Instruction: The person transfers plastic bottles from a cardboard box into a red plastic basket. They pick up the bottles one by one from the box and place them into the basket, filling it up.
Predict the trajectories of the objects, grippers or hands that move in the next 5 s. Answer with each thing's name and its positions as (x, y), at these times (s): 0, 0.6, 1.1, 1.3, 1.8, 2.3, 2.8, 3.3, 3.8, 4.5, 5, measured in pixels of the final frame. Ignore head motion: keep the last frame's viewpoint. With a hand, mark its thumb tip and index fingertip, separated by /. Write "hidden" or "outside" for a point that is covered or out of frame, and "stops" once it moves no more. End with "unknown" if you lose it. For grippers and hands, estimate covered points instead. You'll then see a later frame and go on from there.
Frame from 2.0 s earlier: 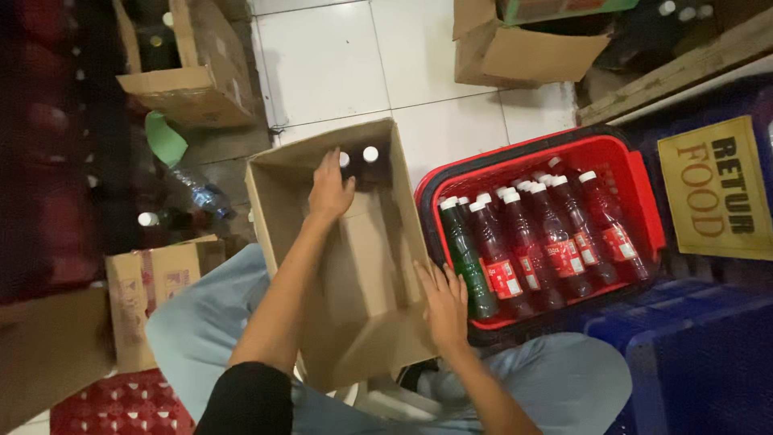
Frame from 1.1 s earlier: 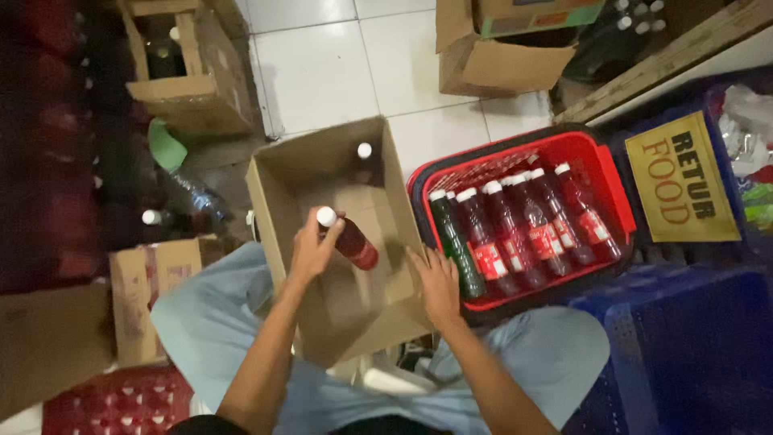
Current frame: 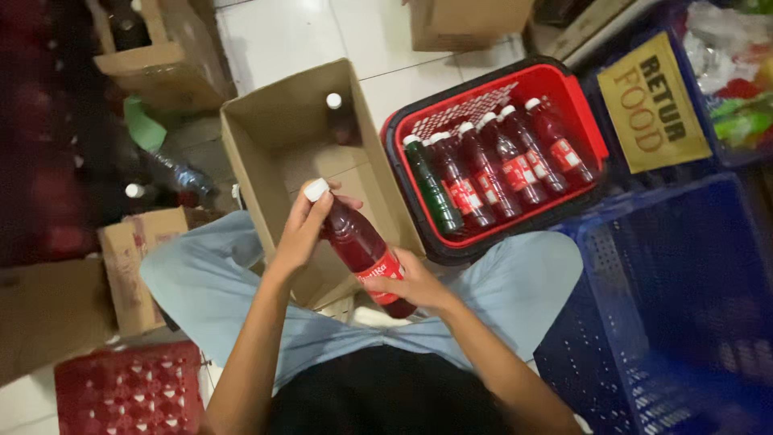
red syrup bottle with white cap: (362, 251) (462, 172) (478, 164) (482, 173) stops
red syrup bottle with white cap: (342, 122) (342, 122) (342, 122) (342, 122) (342, 122) (342, 122) (334, 134) (321, 172) (343, 244) (376, 240) (514, 145)
left hand: (328, 202)/(339, 195) (369, 279)/(365, 265) (359, 269)/(363, 254) (356, 268)/(358, 255) (352, 241)/(352, 234) (345, 114)/(332, 99) (342, 112)/(334, 104) (304, 152)/(291, 141) (315, 201)/(306, 179) (328, 203)/(344, 190) (372, 298)/(379, 281)
right hand: (363, 293)/(365, 271) (465, 207)/(491, 189) (480, 207)/(509, 177) (479, 208)/(510, 177) (416, 218)/(423, 187) (422, 226)/(419, 181) (422, 226)/(420, 180) (421, 229)/(421, 178) (388, 214)/(393, 183) (390, 266)/(383, 256) (507, 182)/(534, 165)

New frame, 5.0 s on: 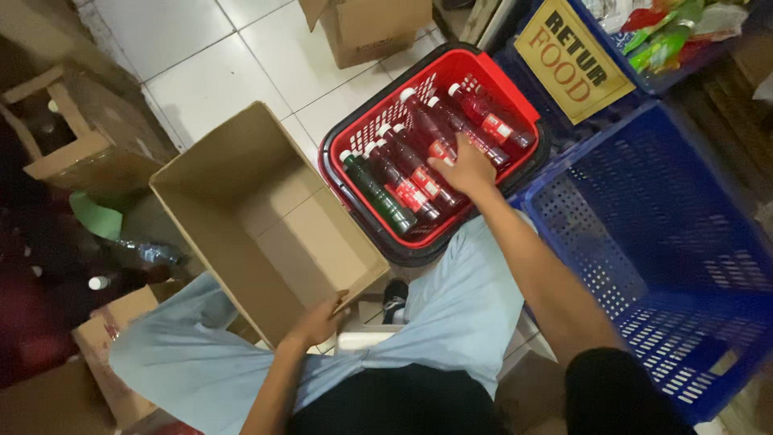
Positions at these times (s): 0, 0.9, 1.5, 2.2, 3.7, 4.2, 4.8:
red syrup bottle with white cap: (434, 132) (448, 154) stops
open brown cardboard box: (268, 227) (264, 223) (267, 230) (276, 216) (291, 244) stops
blue perforated plastic crate: (658, 254) (658, 254) (643, 254) (638, 271) (609, 261) (611, 259) (618, 271)
left hand: (345, 316)/(349, 297) (336, 318)/(346, 297) (337, 318)/(339, 299) (379, 314)/(370, 319) unknown
right hand: (433, 169)/(455, 145) (585, 198)/(588, 184) (581, 306)/(592, 299) (580, 300)/(582, 297) (580, 302)/(578, 294) (583, 304)/(580, 299) (590, 314)/(585, 294)

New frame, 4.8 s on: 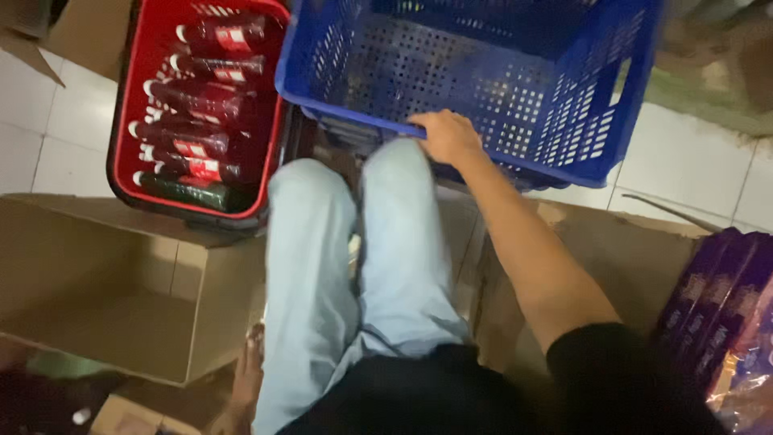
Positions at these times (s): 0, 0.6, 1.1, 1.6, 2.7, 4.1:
blue perforated plastic crate: (469, 75) (421, 72) (433, 73) (432, 87) (435, 97) (411, 106)
left hand: (273, 378)/(261, 339) (190, 310)/(206, 295) (198, 342)/(210, 326) (186, 370)/(187, 354) (178, 366)/(187, 345) (358, 243)/(369, 228)
right hand: (413, 148)/(405, 132) (392, 137)/(408, 131) (435, 147)/(445, 124) (441, 163)/(443, 137) (463, 184)/(444, 162) unknown

